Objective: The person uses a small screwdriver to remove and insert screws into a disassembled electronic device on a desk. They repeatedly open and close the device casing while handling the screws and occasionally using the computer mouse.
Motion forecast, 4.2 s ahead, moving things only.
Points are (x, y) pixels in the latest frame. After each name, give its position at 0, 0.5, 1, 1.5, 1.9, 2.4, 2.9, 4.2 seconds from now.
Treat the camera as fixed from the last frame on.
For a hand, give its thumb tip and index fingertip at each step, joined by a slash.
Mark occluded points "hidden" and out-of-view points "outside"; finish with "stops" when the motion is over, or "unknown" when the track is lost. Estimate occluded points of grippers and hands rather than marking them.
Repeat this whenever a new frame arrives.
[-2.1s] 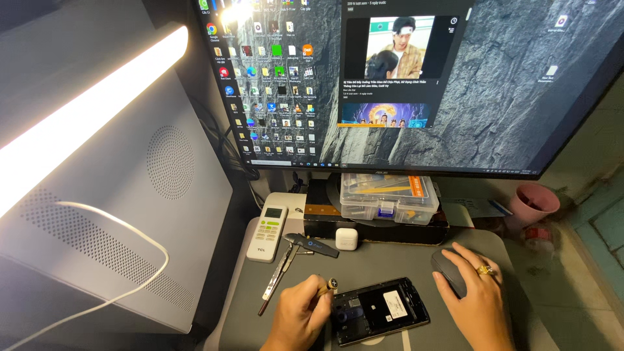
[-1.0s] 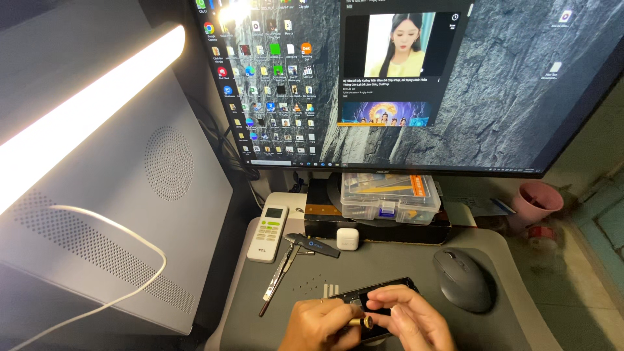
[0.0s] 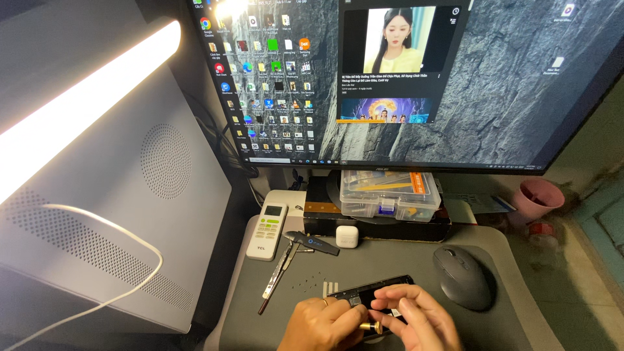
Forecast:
small gold screwdriver: (363, 327) (365, 329) (357, 310) (362, 318) (369, 321) (379, 325) (382, 324) (335, 296)
left hand: (358, 315)/(358, 314) (364, 315)/(358, 319) (358, 316)/(363, 313) (354, 319)/(364, 318) (364, 323)/(371, 322) (370, 321)/(386, 322) (361, 316)/(367, 327) (342, 298)/(336, 303)
right hand: (403, 303)/(385, 297) (405, 300)/(392, 297) (382, 313)/(367, 310) (384, 310)/(370, 311) (386, 313)/(372, 312) (366, 321)/(370, 311) (370, 317)/(368, 319) (457, 272)/(457, 250)

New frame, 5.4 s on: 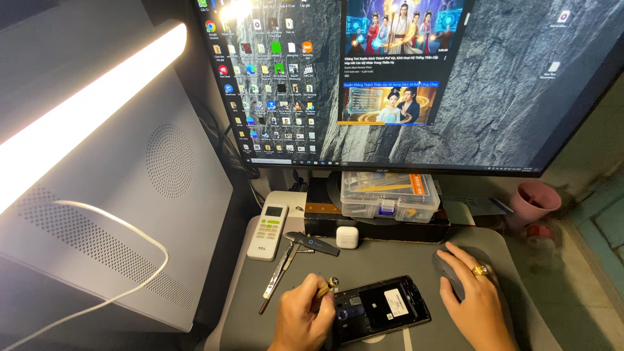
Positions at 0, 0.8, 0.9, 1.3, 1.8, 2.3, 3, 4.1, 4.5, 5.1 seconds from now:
small gold screwdriver: (324, 291) (324, 293) (325, 293) (328, 294) (328, 293) (274, 266) (285, 268) (287, 259) (298, 260) (312, 266)
left hand: (328, 294)/(319, 305) (329, 297)/(319, 308) (327, 297)/(323, 308) (333, 297)/(324, 308) (335, 296)/(324, 308) (274, 266)/(294, 270) (280, 261)/(297, 261) (301, 266)/(293, 240) (309, 270)/(295, 236) (322, 278)/(305, 244)
right hand: (445, 279)/(439, 253) (446, 280)/(438, 252) (446, 278)/(438, 253) (442, 276)/(440, 253) (440, 277)/(439, 253) (440, 277)/(439, 252) (443, 277)/(435, 250) (432, 277)/(440, 252) (354, 344)/(357, 287) (355, 337)/(358, 288)

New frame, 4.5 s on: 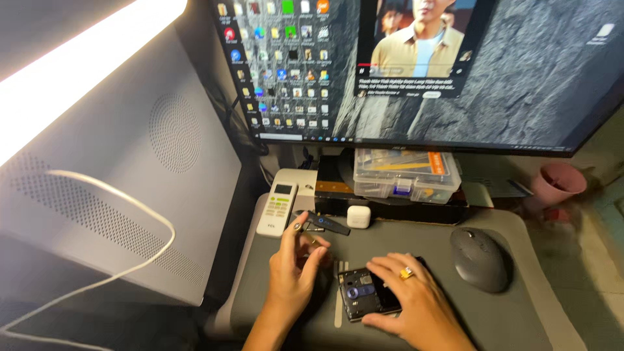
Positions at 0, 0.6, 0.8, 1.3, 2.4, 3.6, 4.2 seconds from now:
small gold screwdriver: (309, 238) (323, 245) (295, 235) (310, 239) (341, 255) (330, 246) (344, 253)
left hand: (321, 249)/(306, 214) (333, 257)/(317, 222) (309, 243)/(287, 212) (322, 251)/(304, 216) (342, 262)/(353, 237) (337, 258)/(330, 223) (341, 258)/(353, 230)

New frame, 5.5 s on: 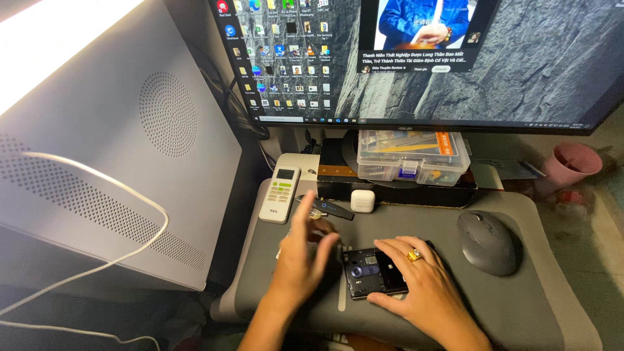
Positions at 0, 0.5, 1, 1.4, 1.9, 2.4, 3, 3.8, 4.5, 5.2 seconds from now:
small gold screwdriver: (316, 224) (297, 217) (288, 219) (323, 230) (330, 231) (344, 242) (345, 240) (320, 226) (318, 227) (339, 241)
left hand: (335, 237)/(311, 193) (305, 228)/(298, 226) (297, 225)/(293, 216) (332, 241)/(315, 200) (337, 244)/(329, 210) (346, 250)/(353, 222) (344, 250)/(352, 217) (332, 241)/(317, 200) (330, 240)/(323, 235) (348, 258)/(340, 214)
right hand: (369, 298)/(375, 244) (370, 299)/(375, 246) (373, 305)/(376, 249) (372, 304)/(375, 252) (372, 303)/(374, 253) (371, 303)/(374, 253) (372, 300)/(374, 253) (371, 303)/(375, 254) (372, 304)/(376, 254) (395, 289)/(390, 247)

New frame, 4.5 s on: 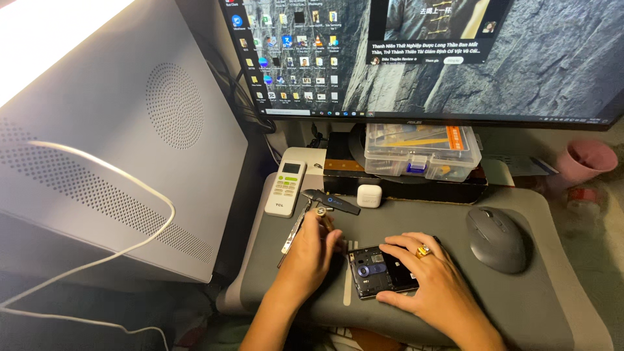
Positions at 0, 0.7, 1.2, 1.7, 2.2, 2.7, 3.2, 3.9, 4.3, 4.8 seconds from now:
small gold screwdriver: (325, 221) (345, 235) (347, 238) (353, 240) (359, 245) (362, 250) (362, 249) (330, 228) (327, 229) (311, 219)
black smartphone with back cover removed: (394, 268) (404, 261) (405, 256) (406, 257) stops
left hand: (336, 234)/(329, 229) (354, 252)/(346, 208) (356, 251)/(348, 212) (359, 256)/(354, 217) (359, 259)/(364, 225) (359, 255)/(375, 232) (360, 258)/(373, 227) (344, 243)/(335, 204) (336, 239)/(332, 231) (319, 226)/(316, 224)
right hand: (378, 298)/(382, 249) (401, 284)/(397, 242) (406, 280)/(402, 239) (406, 281)/(402, 239) (405, 281)/(402, 239) (476, 234)/(458, 205) (491, 236)/(453, 210) (399, 279)/(402, 232) (400, 280)/(403, 233) (407, 283)/(423, 235)

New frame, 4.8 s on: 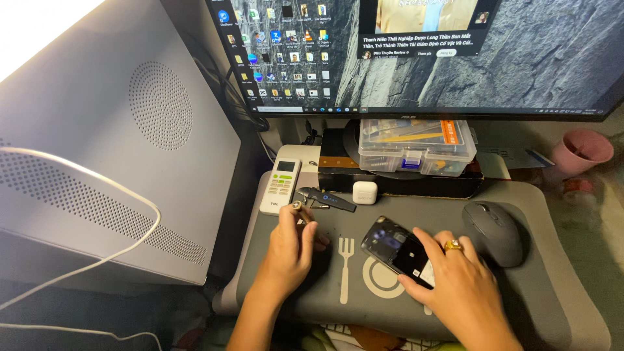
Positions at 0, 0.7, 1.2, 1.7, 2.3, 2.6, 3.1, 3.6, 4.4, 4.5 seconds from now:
small gold screwdriver: (305, 217) (294, 210) (294, 210) (299, 208) (342, 232) (344, 233) (346, 233) (338, 231) (343, 223) (343, 223)
black smartphone with back cover removed: (406, 254) (407, 281) (405, 278) (411, 268) (412, 272) stops
left hand: (313, 225)/(310, 223) (303, 216)/(298, 209) (308, 216)/(302, 209) (309, 213)/(303, 206) (349, 235)/(343, 226) (351, 236)/(345, 228) (353, 240)/(349, 231) (342, 236)/(338, 216) (348, 234)/(340, 206) (349, 235)/(339, 206)
right hand: (403, 279)/(419, 231) (407, 262)/(416, 224) (378, 332)/(368, 255) (364, 293)/(378, 238) (373, 265)/(377, 257) (374, 262)/(381, 264) (375, 261)/(383, 265) (363, 285)/(372, 244) (363, 302)/(366, 252) (363, 302)/(366, 252)

